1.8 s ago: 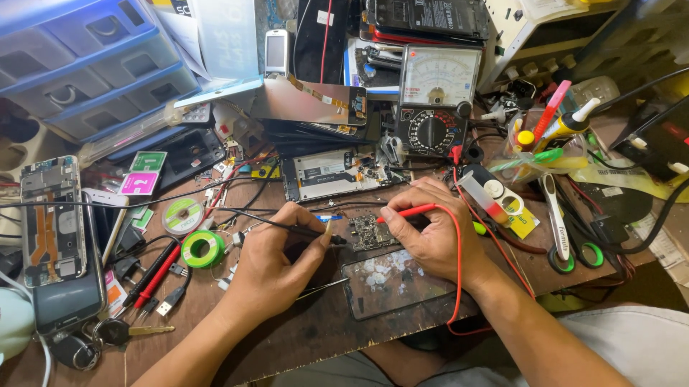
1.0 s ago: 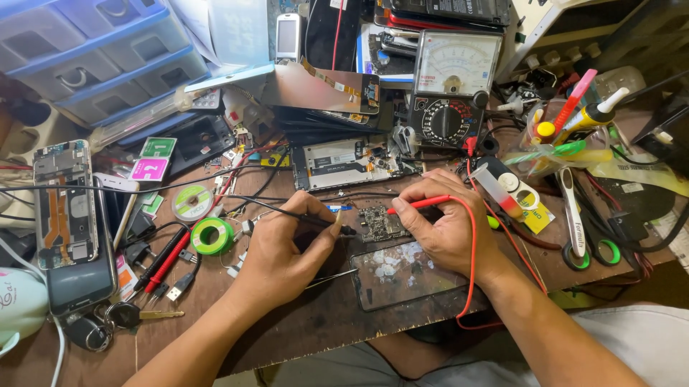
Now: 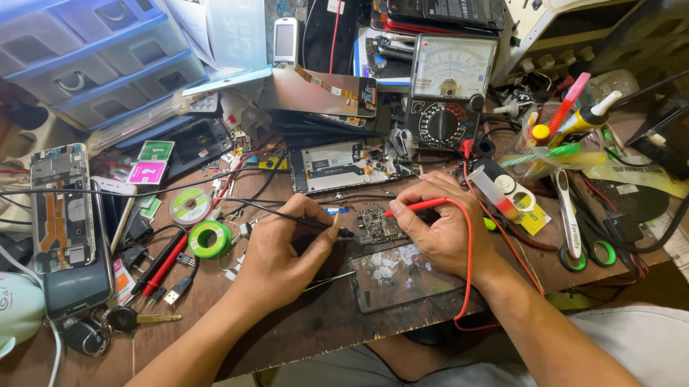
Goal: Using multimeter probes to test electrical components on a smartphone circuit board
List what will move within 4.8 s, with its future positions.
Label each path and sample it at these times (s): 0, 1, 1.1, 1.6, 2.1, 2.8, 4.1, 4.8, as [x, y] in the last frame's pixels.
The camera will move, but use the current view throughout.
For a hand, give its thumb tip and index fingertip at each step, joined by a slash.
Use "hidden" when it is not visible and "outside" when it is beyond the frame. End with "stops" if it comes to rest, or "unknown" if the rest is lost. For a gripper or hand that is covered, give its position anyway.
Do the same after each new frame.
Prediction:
red multimeter probe: [418, 206] [418, 206] [419, 206] [417, 206] [418, 207] [419, 206] [408, 218] [403, 220]
right hand: [390, 202]/[397, 208] [390, 202]/[397, 208] [390, 202]/[397, 208] [389, 203]/[397, 208] [393, 202]/[399, 213] [393, 203]/[399, 212] [380, 214]/[385, 216] [374, 220]/[377, 218]

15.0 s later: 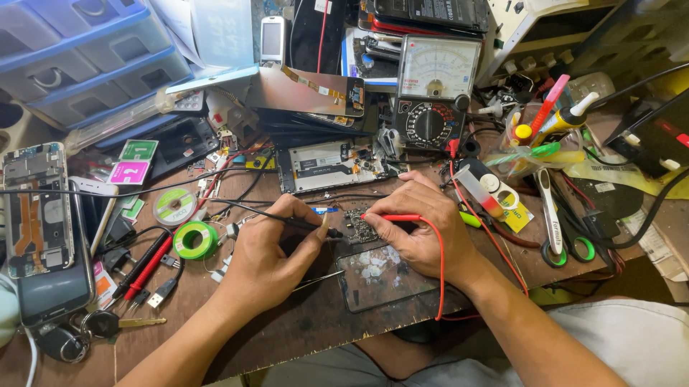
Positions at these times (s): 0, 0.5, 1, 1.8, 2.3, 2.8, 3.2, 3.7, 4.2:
red multimeter probe: [393, 217] [392, 217] [405, 209] [396, 215] stops
right hand: [365, 216]/[370, 216] [365, 217]/[369, 217] [378, 205]/[380, 209] [369, 213]/[376, 218] stops

